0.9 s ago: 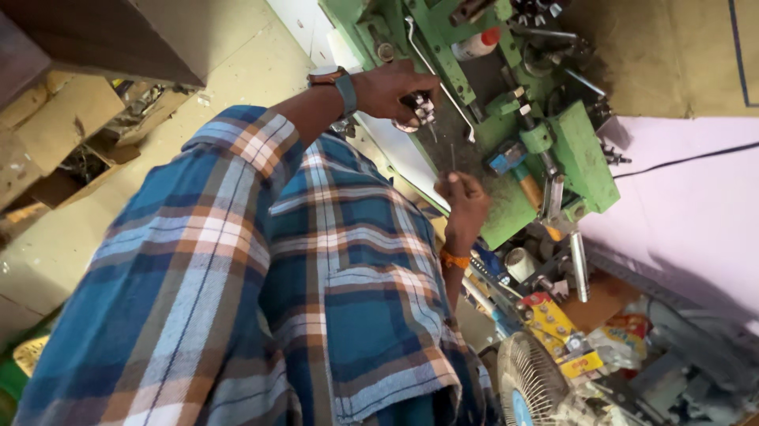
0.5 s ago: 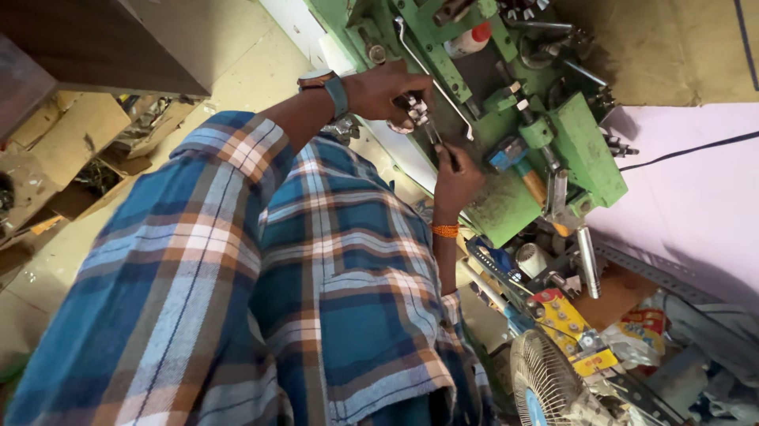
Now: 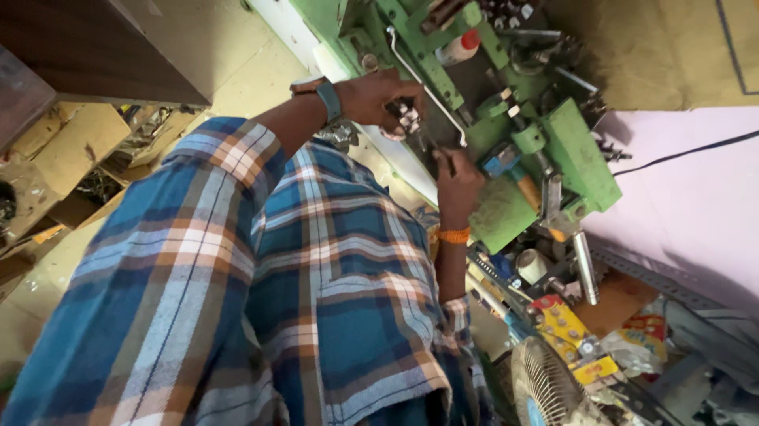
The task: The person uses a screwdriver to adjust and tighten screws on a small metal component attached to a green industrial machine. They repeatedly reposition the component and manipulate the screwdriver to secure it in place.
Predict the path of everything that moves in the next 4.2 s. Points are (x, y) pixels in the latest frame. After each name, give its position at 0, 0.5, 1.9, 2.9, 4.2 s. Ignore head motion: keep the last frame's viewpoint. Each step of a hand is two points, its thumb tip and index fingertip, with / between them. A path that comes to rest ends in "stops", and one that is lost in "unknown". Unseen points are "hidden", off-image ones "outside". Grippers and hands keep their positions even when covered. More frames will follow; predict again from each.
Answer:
thin metal screwdriver: (431, 143) (430, 142) (436, 144) (447, 166) (429, 147)
right hand: (440, 153)/(444, 151) (433, 151)/(438, 150) (453, 143)/(451, 136) (451, 171)/(455, 163) (434, 156)/(431, 152)

